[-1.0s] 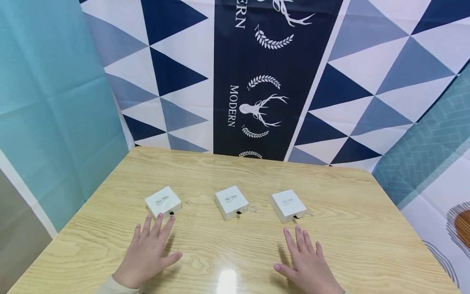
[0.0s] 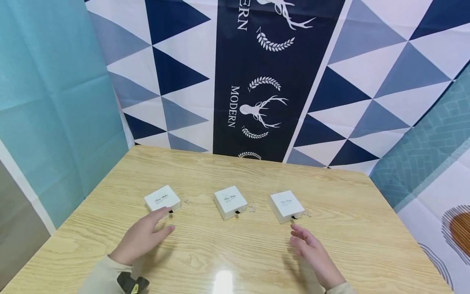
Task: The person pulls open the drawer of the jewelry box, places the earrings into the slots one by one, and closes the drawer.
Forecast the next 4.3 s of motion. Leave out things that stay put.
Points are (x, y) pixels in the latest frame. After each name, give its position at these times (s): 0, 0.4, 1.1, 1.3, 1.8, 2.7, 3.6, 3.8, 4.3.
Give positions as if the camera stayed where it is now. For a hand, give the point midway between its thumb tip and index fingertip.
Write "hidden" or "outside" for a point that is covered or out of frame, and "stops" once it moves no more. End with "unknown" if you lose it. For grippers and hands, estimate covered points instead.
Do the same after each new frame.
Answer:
left hand: (180, 217) (167, 200) (162, 191) (161, 191) (161, 189) (162, 190) (162, 193) stops
right hand: (299, 232) (284, 234) (240, 236) (229, 232) (202, 225) (182, 221) (172, 217) (173, 218) (175, 214)

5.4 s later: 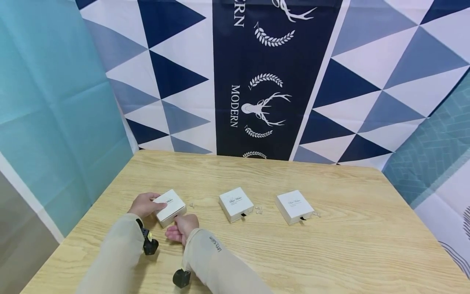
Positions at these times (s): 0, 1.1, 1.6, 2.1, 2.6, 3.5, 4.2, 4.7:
white jewelry box with sliding drawer: (170, 207) (171, 209) (171, 210) (172, 211) (173, 213) (175, 214) stops
right hand: (182, 221) (186, 225) (188, 228) (188, 229) (189, 232) (192, 237) (195, 237) (196, 238)

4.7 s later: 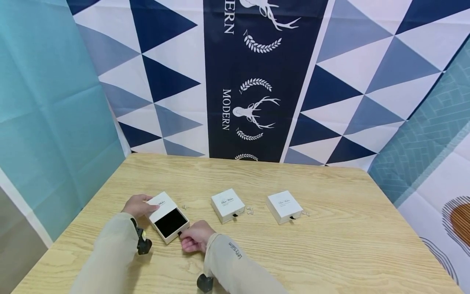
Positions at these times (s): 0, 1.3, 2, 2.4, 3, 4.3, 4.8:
right hand: (188, 239) (198, 206) (195, 207) (192, 206) (193, 207) (197, 207) (189, 204)

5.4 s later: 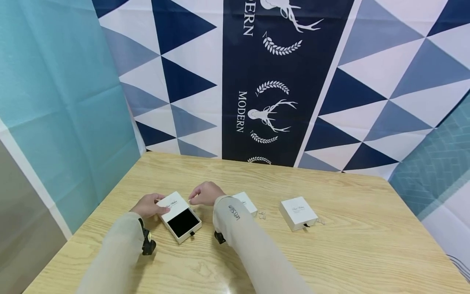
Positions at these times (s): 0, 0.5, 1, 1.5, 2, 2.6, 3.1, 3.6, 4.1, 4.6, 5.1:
small silver flower earring: (189, 202) (178, 208) (174, 217) (175, 224) (176, 226) (177, 226) (179, 225) stops
right hand: (197, 203) (186, 209) (182, 218) (183, 224) (185, 226) (186, 227) stops

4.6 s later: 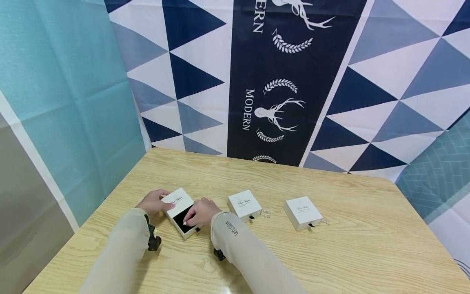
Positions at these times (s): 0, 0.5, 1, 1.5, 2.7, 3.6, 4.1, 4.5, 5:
right hand: (193, 224) (194, 225) (192, 224) (194, 224) (207, 201) (208, 204) (210, 204) stops

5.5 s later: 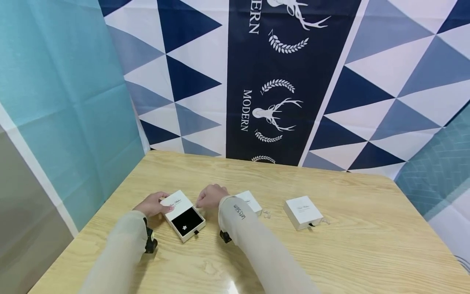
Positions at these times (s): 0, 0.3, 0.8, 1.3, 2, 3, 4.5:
small silver flower earring: (197, 206) (197, 200) (193, 203) (187, 212) (189, 217) stops
right hand: (206, 207) (205, 202) (207, 201) (200, 211) (202, 216) (203, 216) (214, 230)

